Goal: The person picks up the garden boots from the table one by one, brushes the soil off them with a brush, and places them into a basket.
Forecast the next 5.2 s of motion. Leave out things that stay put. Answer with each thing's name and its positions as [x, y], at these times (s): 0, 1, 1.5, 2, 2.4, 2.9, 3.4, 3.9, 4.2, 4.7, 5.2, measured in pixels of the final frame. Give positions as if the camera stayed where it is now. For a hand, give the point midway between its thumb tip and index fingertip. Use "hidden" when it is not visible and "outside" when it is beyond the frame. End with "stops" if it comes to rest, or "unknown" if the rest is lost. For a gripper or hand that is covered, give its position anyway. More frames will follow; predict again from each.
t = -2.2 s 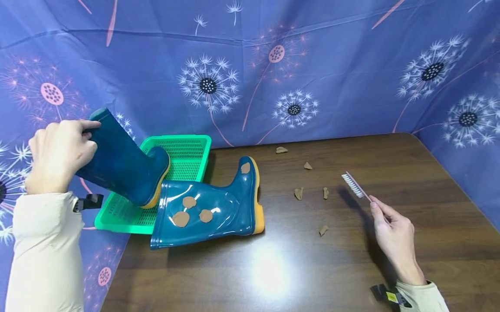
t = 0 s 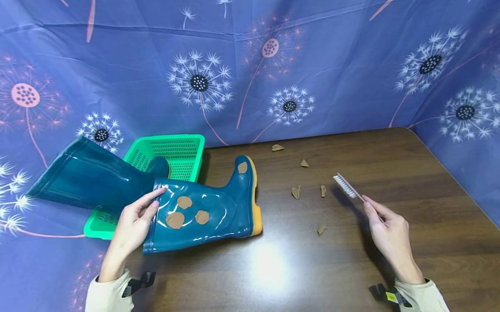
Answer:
teal rubber boot with soil patches: [212, 213] [238, 196] stops
pink brush with white bristles: [349, 188] [298, 167] [291, 162] [280, 171] [283, 167] [281, 167] [284, 166] [281, 167] [280, 169] [293, 161] [280, 169]
small brown soil clod: [242, 167] [273, 164] [274, 164] [272, 165] [271, 166] [272, 166] [272, 165] [279, 163] [283, 162] [291, 160] [291, 160]
round brown soil clod: [202, 217] [232, 204] [226, 201] stops
brown soil clod: [184, 202] [218, 185] [207, 182] stops
large brown soil clod: [175, 220] [205, 202] [192, 197] stops
left hand: [163, 195] [203, 171] stops
right hand: [373, 202] [317, 178] [301, 177] [298, 179] [296, 180] [296, 178] [301, 175] [300, 174] [299, 175] stops

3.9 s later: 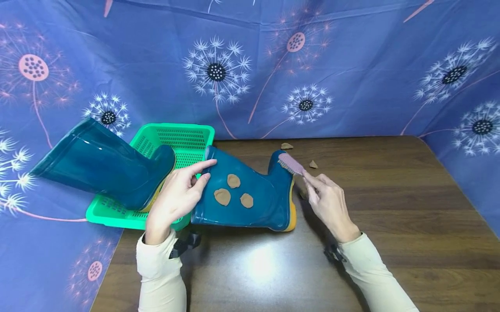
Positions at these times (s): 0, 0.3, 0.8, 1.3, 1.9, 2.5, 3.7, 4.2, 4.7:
teal rubber boot with soil patches: [248, 192] [249, 193] [252, 191] [250, 193] [251, 193] [250, 192] [250, 184] stops
pink brush with white bristles: [294, 166] [292, 168] [307, 162] [292, 168] [293, 168] hidden [270, 199] stops
small brown soil clod: [294, 163] [299, 162] [308, 161] stops

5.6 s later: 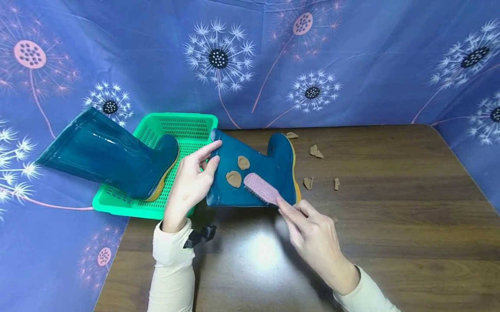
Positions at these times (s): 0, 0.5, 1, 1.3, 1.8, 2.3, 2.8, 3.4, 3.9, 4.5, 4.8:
pink brush with white bristles: [264, 191] [283, 181] [288, 184] [291, 185] [302, 183] [264, 176] [255, 169] [251, 173] [264, 166] [258, 167] [259, 166]
round brown soil clod: hidden [266, 178] hidden hidden hidden [301, 186] stops

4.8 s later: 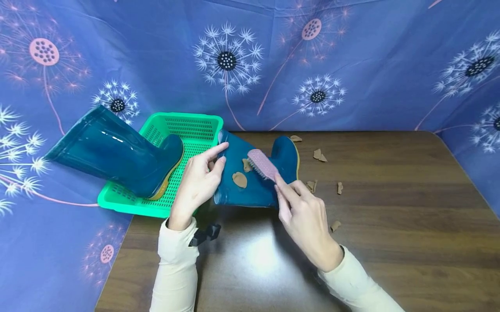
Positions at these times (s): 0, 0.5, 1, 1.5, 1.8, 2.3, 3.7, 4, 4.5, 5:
pink brush with white bristles: [265, 167] [263, 171] [285, 168] [273, 180] [299, 173] [263, 178] [253, 186] [246, 190] [266, 182] [250, 189]
brown soil clod: [247, 165] [250, 167] [269, 173] [285, 179] [314, 188] [368, 205] stops
right hand: [279, 185] [281, 185] [291, 184] [296, 193] [306, 191] [282, 194] [274, 201] stops

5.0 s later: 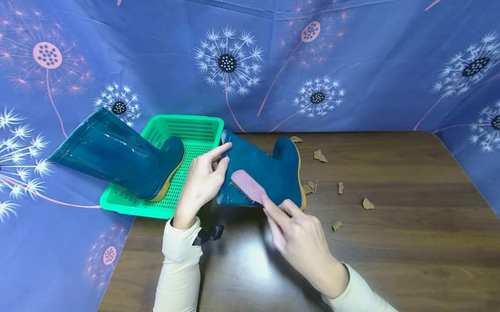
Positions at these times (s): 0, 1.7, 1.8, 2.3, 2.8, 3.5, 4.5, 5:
teal rubber boot with soil patches: [259, 175] [260, 175] [260, 175] [256, 179] [254, 176] [260, 172] [279, 182] [284, 193]
pink brush with white bristles: [252, 189] [295, 186] [315, 190] [346, 183] [387, 188] [387, 188] [379, 190] [373, 191]
left hand: [234, 150] [234, 150] [234, 150] [233, 150] [235, 146] [248, 151] [281, 131] [289, 134]
right hand: [274, 203] [318, 199] [324, 200] [364, 197] [408, 206] [409, 207] [401, 208] [394, 209]

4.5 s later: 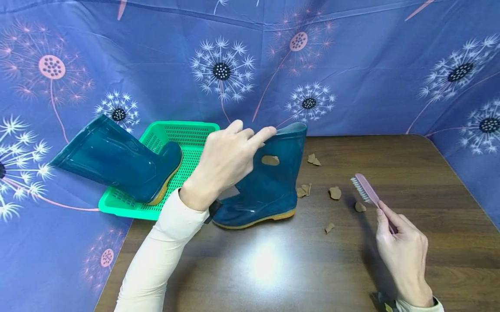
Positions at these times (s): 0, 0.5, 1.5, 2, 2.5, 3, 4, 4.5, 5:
teal rubber boot with soil patches: [267, 184] [272, 194] [249, 188] [249, 185] [247, 185] stops
pink brush with white bristles: [368, 192] [362, 193] [277, 180] [243, 164] [254, 169] [240, 168] [258, 169] [235, 166] [250, 163]
left hand: [268, 135] [277, 138] [208, 156] [218, 150] stops
right hand: [389, 209] [382, 210] [297, 194] [261, 180] [259, 182] [257, 180] [262, 179] [258, 178] [257, 177]

